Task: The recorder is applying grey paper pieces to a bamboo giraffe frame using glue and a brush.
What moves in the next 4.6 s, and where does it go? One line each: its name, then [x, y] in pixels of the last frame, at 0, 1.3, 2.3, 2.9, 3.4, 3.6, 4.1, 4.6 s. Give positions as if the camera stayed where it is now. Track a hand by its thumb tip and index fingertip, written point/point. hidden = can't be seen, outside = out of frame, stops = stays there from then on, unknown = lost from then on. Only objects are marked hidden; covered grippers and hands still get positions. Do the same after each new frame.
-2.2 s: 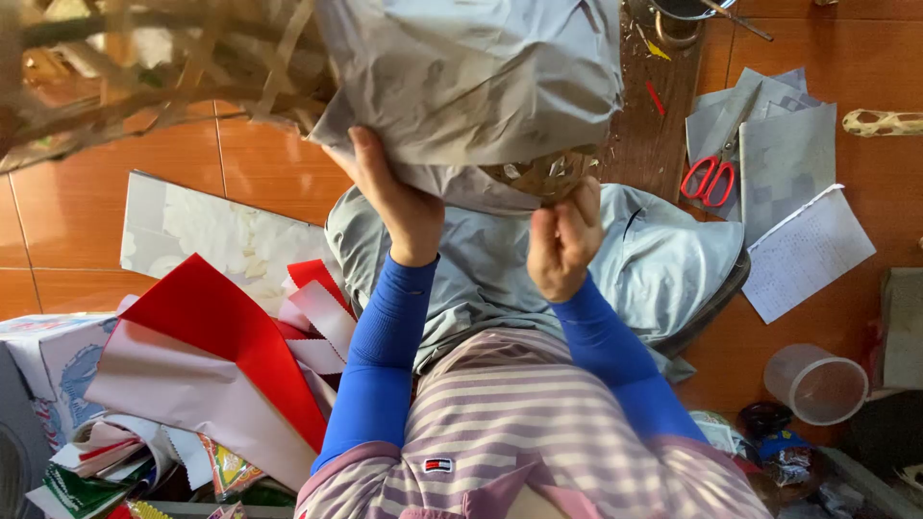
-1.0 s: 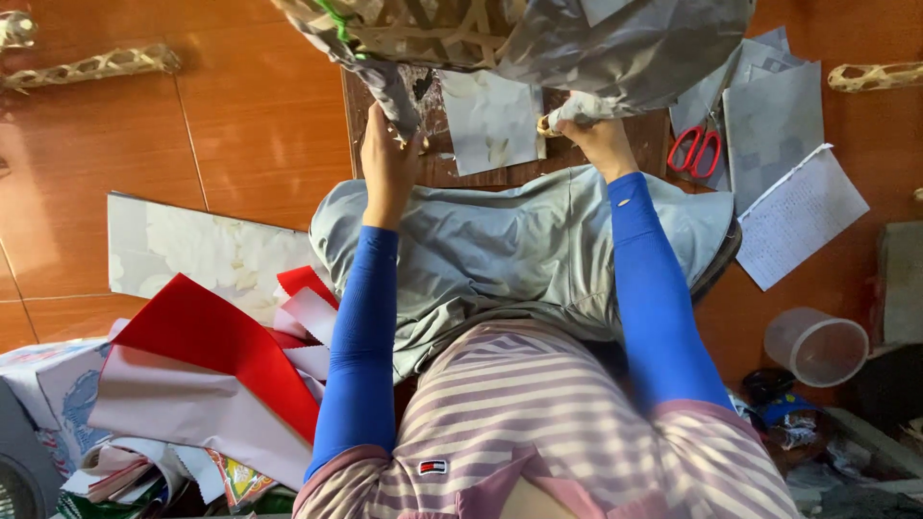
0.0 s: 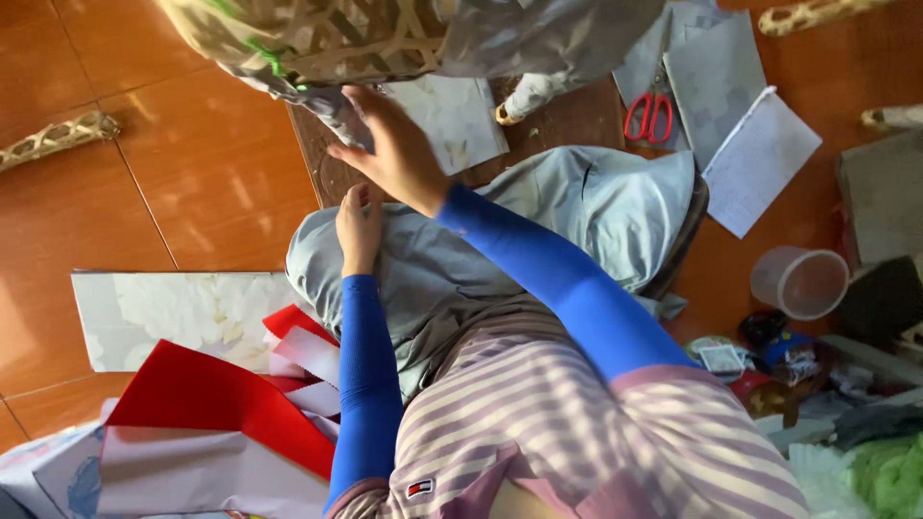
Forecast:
red-handled scissors: [652, 107] [652, 107] [652, 107] [652, 107] [601, 119] [592, 125] [586, 108] [586, 108]
folded grey patterned paper sheet: [717, 79] [717, 79] [717, 79] [717, 79] [717, 79] [717, 79] [665, 98] [746, 154]
left hand: [380, 198]/[368, 185] [371, 123]/[363, 132] [391, 168]/[383, 174] [418, 279]/[408, 283] [416, 274]/[407, 280] [416, 272]/[408, 276] [409, 271]/[398, 276] [520, 335]/[526, 302]
right hand: [333, 150]/[347, 86] outside [529, 159]/[518, 162] [606, 119]/[603, 116] [608, 131]/[619, 118] [584, 131]/[608, 105] [622, 141]/[626, 138] [688, 170]/[709, 164]

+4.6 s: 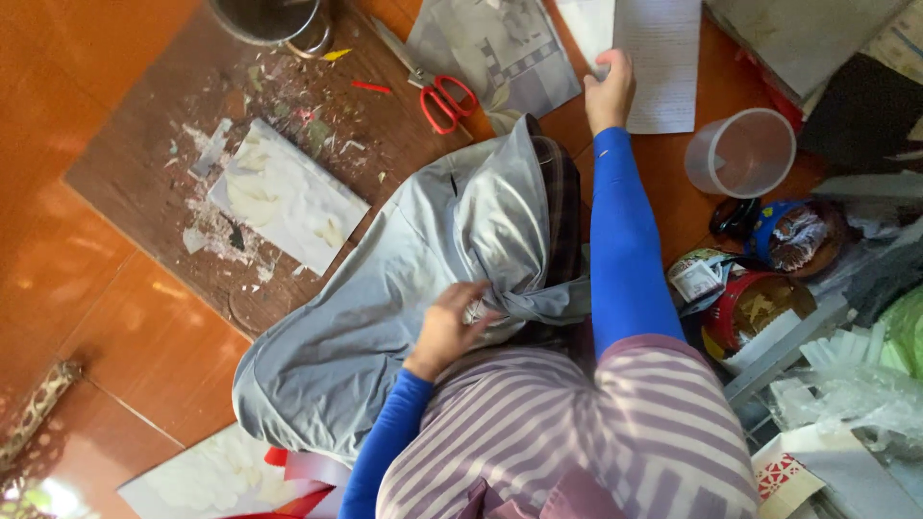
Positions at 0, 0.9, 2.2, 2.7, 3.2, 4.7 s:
folded grey patterned paper sheet: [620, 32] hidden [554, 86] [559, 66] [564, 44] outside
left hand: [497, 315]/[487, 285] [522, 292]/[514, 262] [505, 356]/[506, 345] [613, 396]/[610, 347] [393, 270]/[388, 257] [291, 312]/[277, 323]
right hand: [589, 74]/[602, 58] [544, 27]/[553, 19] [633, 139]/[626, 115] [675, 116]/[676, 93] [471, 52]/[482, 48] [424, 47]/[427, 34]

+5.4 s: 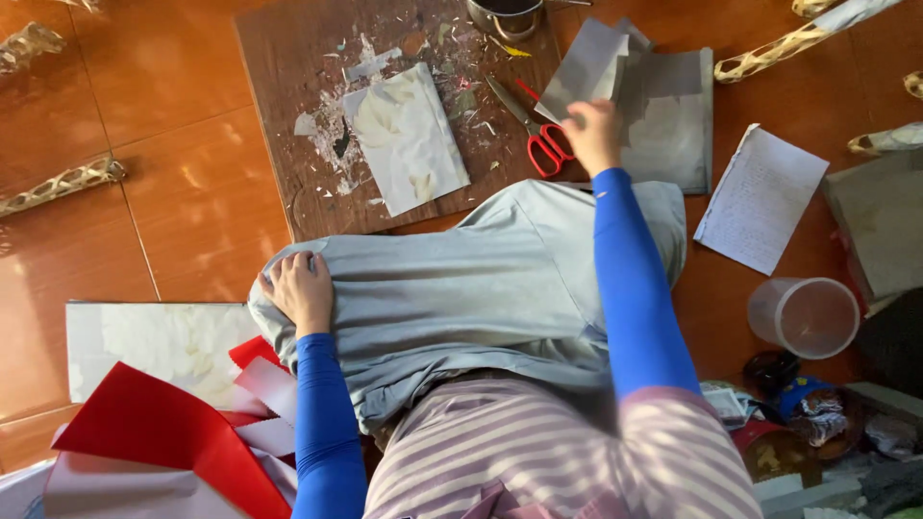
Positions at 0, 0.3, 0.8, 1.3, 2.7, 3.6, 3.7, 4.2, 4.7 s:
grey patterned paper piece with notches: [584, 75] [591, 86] [614, 55] [432, 228] [404, 236] [511, 165] [537, 138] [431, 131] [412, 161]
creased grey paper cutout: hidden hidden hidden hidden hidden [225, 314] [242, 333] [231, 328] [231, 328]
thin wooden glue brush: hidden [548, 25] [548, 25] [548, 25] [548, 25] [548, 25] [548, 25] [548, 25] outside
left hand: [319, 255]/[310, 256] [315, 255]/[308, 258] [307, 254]/[302, 257] [451, 284]/[429, 231] [372, 274]/[415, 260] [245, 350]/[243, 343] [250, 375]/[248, 366] [380, 214]/[371, 199] [374, 180]/[381, 177]
right hand: [565, 122]/[572, 107] [551, 141]/[563, 119] [593, 101]/[592, 108] [454, 271]/[444, 259] [410, 296]/[416, 286] [552, 191]/[557, 173] [568, 180]/[572, 155] [409, 194]/[405, 181] [625, 9]/outside

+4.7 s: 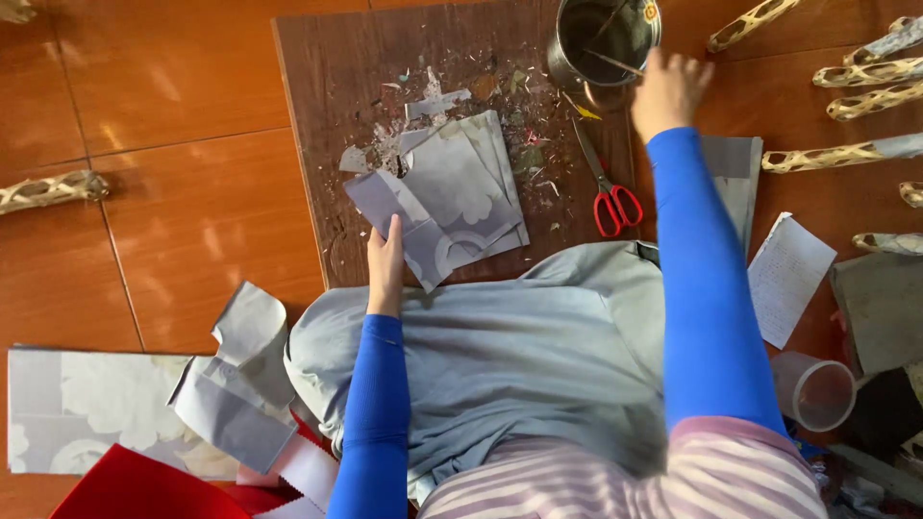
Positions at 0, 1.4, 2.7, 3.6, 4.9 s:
thin wooden glue brush: [616, 62] [479, 194] [479, 144] [586, 83] [411, 223]
left hand: [396, 218]/[401, 215] [395, 232]/[382, 217] [389, 234]/[379, 224] [385, 231]/[388, 229] [395, 244]/[402, 243]
right hand: [643, 83]/[658, 47] [514, 229]/[500, 209] [514, 177]/[502, 165] [595, 118]/[579, 121] [462, 247]/[445, 228]

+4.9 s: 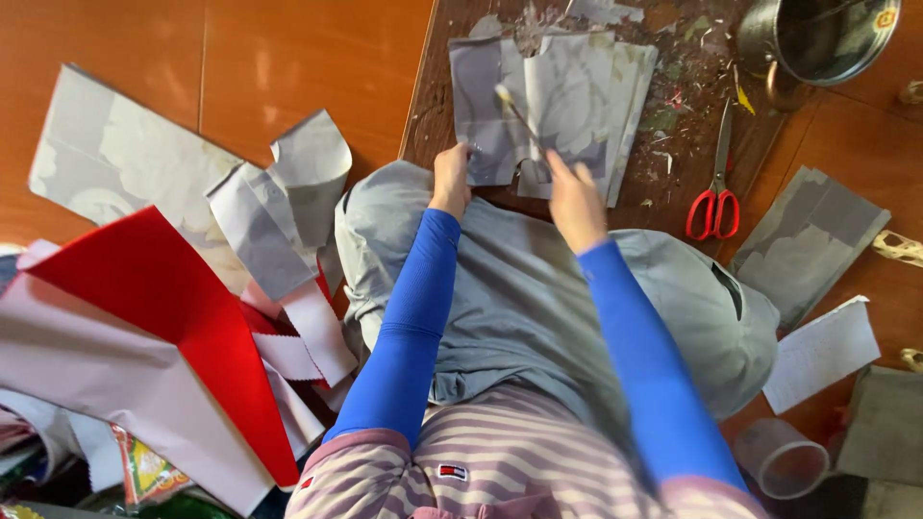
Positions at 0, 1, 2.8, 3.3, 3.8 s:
grey patterned paper piece with notches: [531, 112] [525, 105] [585, 110] [584, 125] [599, 116]
thin wooden glue brush: [528, 127] [657, 71] [767, 30] stops
right hand: [557, 177]/[549, 150] [658, 112]/[652, 114] [641, 125]/[616, 91] [644, 140]/[622, 102] [657, 140]/[636, 98]

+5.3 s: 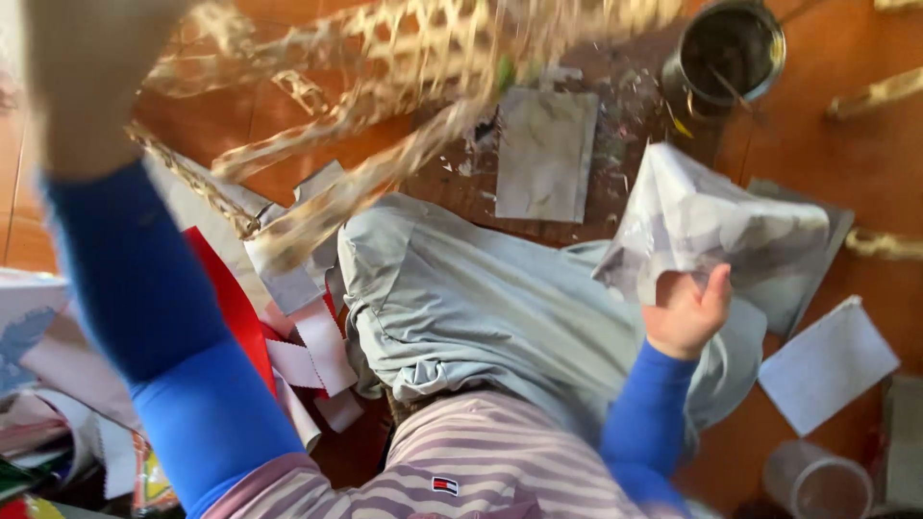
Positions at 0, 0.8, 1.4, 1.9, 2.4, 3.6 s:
grey patterned paper piece with notches: [707, 231] [683, 228] [674, 227] [614, 164] [615, 156] [746, 254]
bare woven bamboo giraffe frame: [418, 65] [461, 139] [464, 142] [485, 156] [487, 152] [516, 168]
left hand: [99, 27]/[92, 12] [417, 87]/[411, 47] [430, 98]/[422, 59] [528, 91]/[528, 64] [531, 137]/[532, 116] [518, 208]/[500, 150]
right hand: [730, 268]/[707, 226] [690, 260]/[657, 222] [672, 258]/[644, 219] [530, 232]/[530, 181] [525, 220]/[521, 167] [719, 296]/[725, 248]

